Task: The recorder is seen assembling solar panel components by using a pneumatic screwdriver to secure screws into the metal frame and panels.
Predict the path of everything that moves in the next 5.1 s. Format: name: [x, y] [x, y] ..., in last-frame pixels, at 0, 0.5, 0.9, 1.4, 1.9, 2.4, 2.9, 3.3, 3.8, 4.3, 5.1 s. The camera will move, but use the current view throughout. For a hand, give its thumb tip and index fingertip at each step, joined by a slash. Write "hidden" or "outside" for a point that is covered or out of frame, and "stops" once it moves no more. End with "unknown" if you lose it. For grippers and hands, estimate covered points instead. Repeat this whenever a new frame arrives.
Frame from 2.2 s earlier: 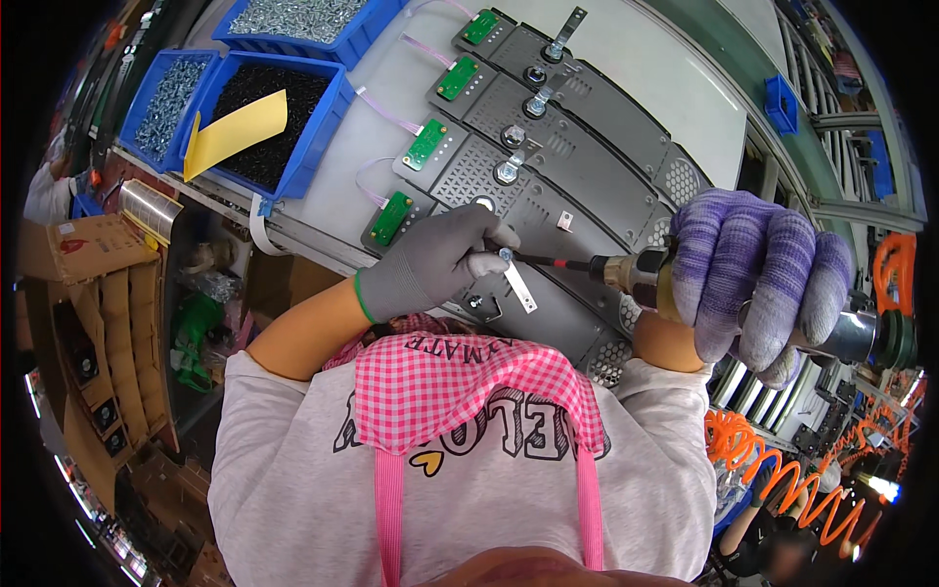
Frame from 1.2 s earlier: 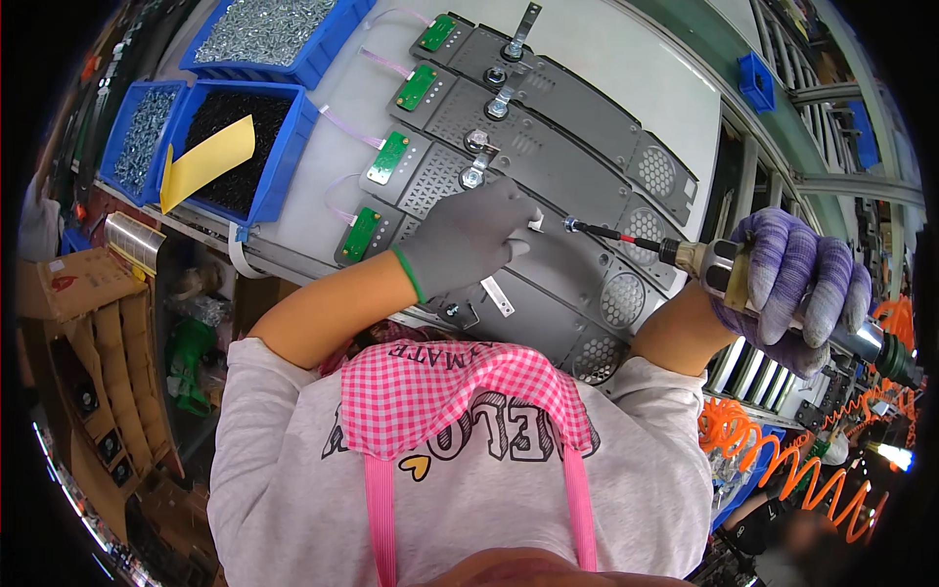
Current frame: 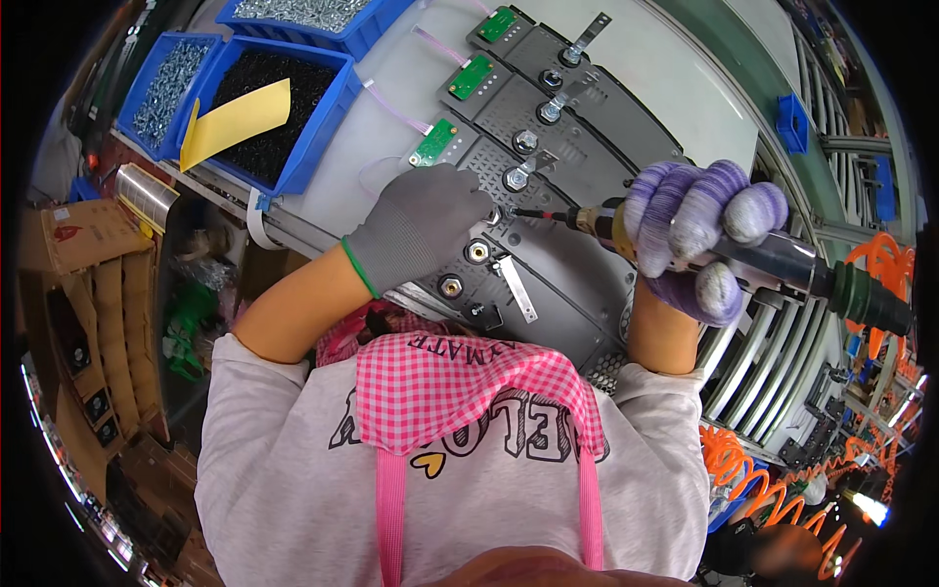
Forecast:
pneumatic screwdriver: [726, 249] [690, 216] [669, 215] [658, 217] [665, 191] [650, 169] [623, 123] [609, 121] [634, 148] [637, 200] [636, 215]
small silver screw: [512, 211] [494, 213] [485, 216] [483, 214] [489, 210] [490, 210] hidden hidden hidden hidden hidden
left hand: [467, 217]/[473, 210] [478, 224]/[478, 206] [490, 229]/[488, 199] [498, 224]/[486, 199] [491, 215]/[493, 194] [473, 213]/[494, 203] [535, 239]/[546, 137] [535, 218]/[534, 141] [517, 238]/[544, 168] [494, 213]/[518, 195] [495, 216]/[513, 193]
right hand: [716, 301]/[751, 218] [691, 249]/[711, 163] [670, 252]/[683, 158] [592, 248]/[602, 172] [569, 236]/[565, 166] [538, 250]/[535, 176] [529, 212]/[557, 64] [607, 169]/[669, 113] [658, 173]/[645, 57] [583, 271]/[551, 148] [543, 286]/[548, 176]

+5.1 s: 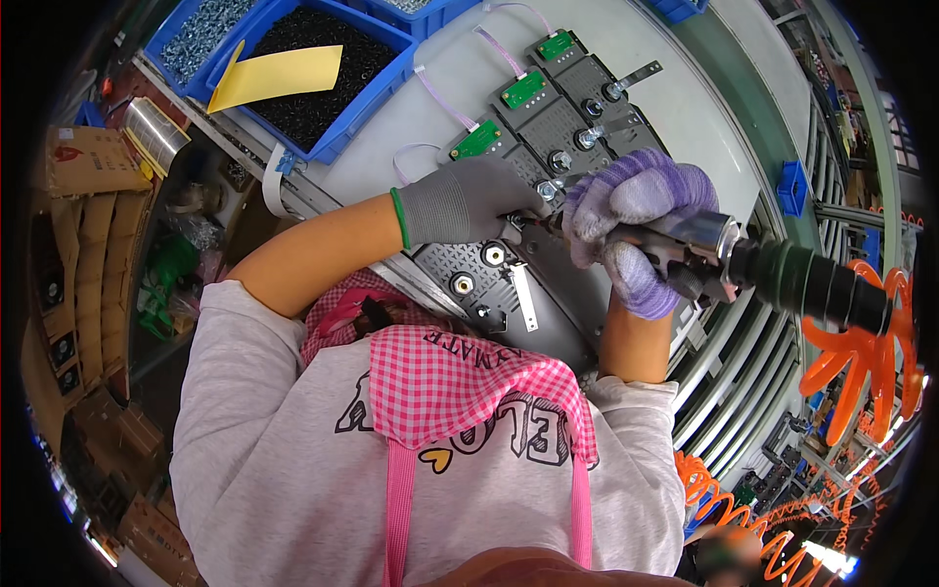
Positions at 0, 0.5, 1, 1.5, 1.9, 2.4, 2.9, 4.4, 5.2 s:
pneumatic screwdriver: [690, 249] [677, 209] [679, 185] [699, 223] [698, 232] [697, 226] [696, 231] [731, 380] [674, 477]
short metal latch tab: hidden hidden [515, 219] [516, 219] [516, 219] [516, 221] hidden [541, 243] [541, 243]
small silver screw: hidden hidden [515, 219] [518, 220] [519, 220] [522, 220] hidden [539, 247] [539, 247]
left hand: [514, 225]/[535, 206] [577, 268]/[587, 191] [548, 242]/[551, 179] [512, 230]/[516, 202] [511, 227]/[513, 200] [514, 228]/[527, 203] [515, 218]/[535, 213] [515, 199]/[530, 174] [492, 314]/[503, 298]
right hand: [601, 295]/[624, 203] [700, 305]/[703, 108] [759, 183]/[670, 84] [620, 246]/[648, 164] [617, 264]/[649, 185] [612, 266]/[633, 190] [586, 256]/[593, 210] [722, 416]/[780, 362] [653, 487]/[711, 466]

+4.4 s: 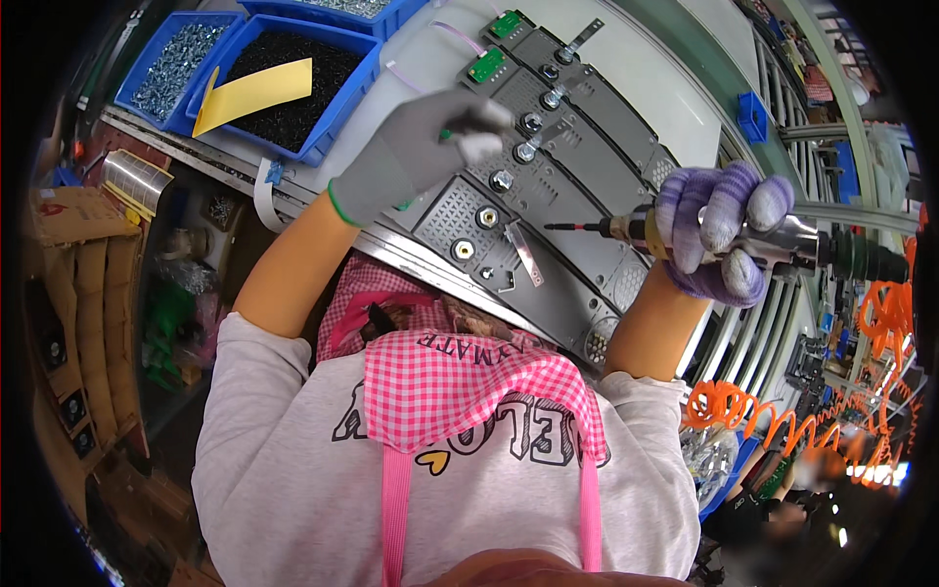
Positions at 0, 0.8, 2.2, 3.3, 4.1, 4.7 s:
pneumatic screwdriver: [734, 238] [716, 355] [727, 414] [695, 234] [679, 195] [672, 192]
long metal latch strip: [524, 255] [524, 255] [533, 265] [509, 188] stops
small silver screw: hidden hidden [566, 296] [509, 219] [499, 209] [499, 211]
left hand: [498, 153]/[507, 132] [497, 276]/[505, 258] [539, 246]/[536, 239] [510, 189]/[506, 169] stops
right hand: [739, 278]/[769, 205] [699, 377]/[747, 326] [724, 453]/[773, 437] [720, 215]/[740, 176] [684, 159]/[697, 139] [671, 156]/[689, 134]

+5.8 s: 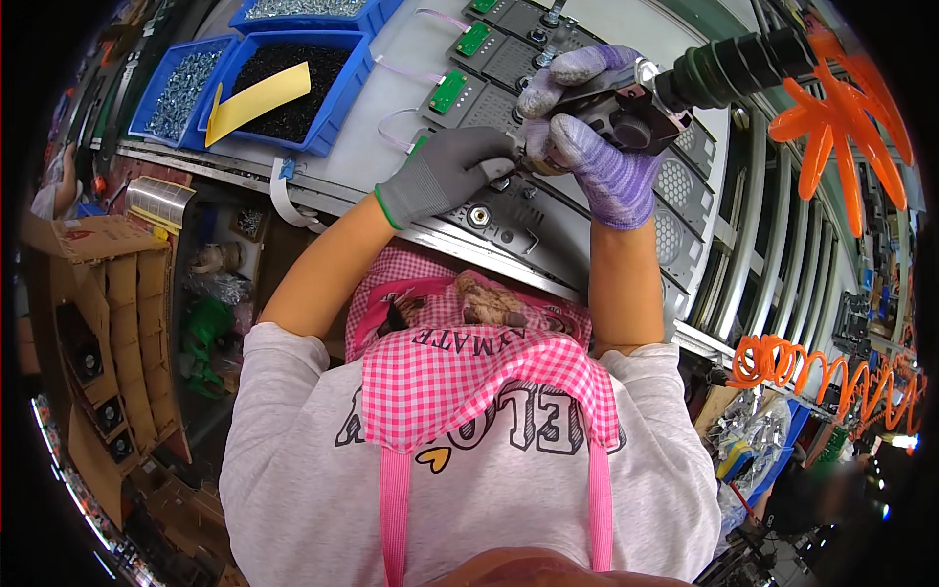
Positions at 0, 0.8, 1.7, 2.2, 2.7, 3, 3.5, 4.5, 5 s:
pneumatic screwdriver: [631, 114] [711, 167] [749, 265] [745, 269] [740, 277] [745, 302] [763, 301] [738, 295] [737, 276]
short metal latch tab: [519, 239] [519, 239] [519, 239] [519, 239] [519, 239] [519, 239] [521, 237] [524, 231] [502, 223]
small silver screw: hidden hidden [535, 204] [521, 211] [516, 216] [543, 243] [583, 232] [553, 248] [554, 239]
left hand: [511, 167]/[512, 152] [499, 155]/[505, 139] [521, 205]/[538, 191] [510, 194]/[526, 194] [511, 189]/[524, 212] [523, 204]/[516, 226] [535, 244]/[523, 237] [545, 250]/[538, 215] [498, 221]/[499, 209]
right hand: [557, 121]/[567, 59] [660, 178]/[681, 94] [761, 290]/[808, 228] [767, 300]/[815, 248] [753, 322]/[808, 258] [759, 359]/[813, 294] [778, 341]/[827, 293] [736, 329]/[784, 277] [746, 314]/[792, 250]

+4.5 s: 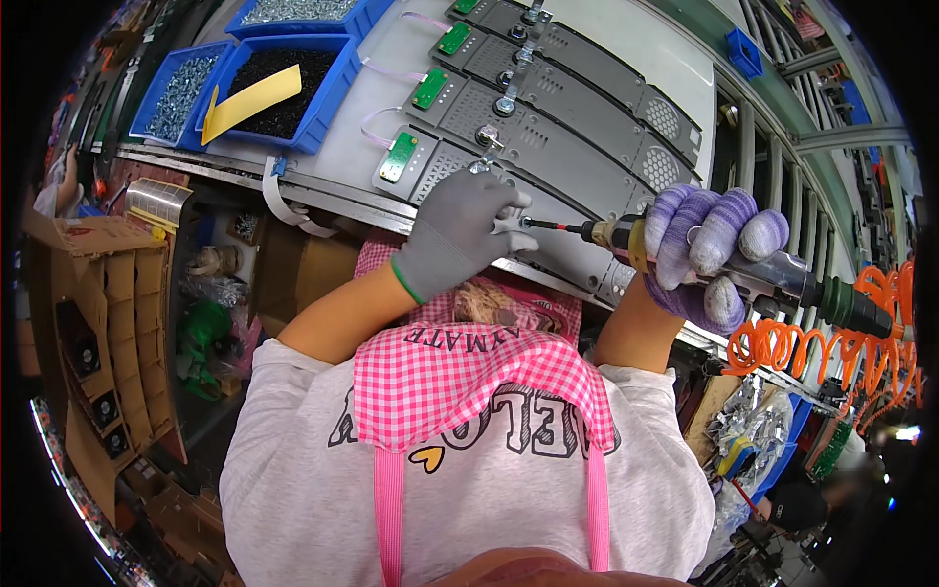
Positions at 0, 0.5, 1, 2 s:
pneumatic screwdriver: [719, 261] [717, 244] [680, 205] [612, 169]
short metal latch tab: [509, 223] [486, 216] [465, 209] [462, 213]
small silver screw: [524, 222] [526, 215] [473, 207] [421, 204]
left hand: [529, 239]/[520, 204] [482, 213]/[483, 200] [454, 216]/[463, 194] [467, 222]/[468, 188]
right hand: [720, 299]/[767, 238] [730, 284]/[772, 211] [678, 243]/[703, 153] [591, 193]/[609, 110]

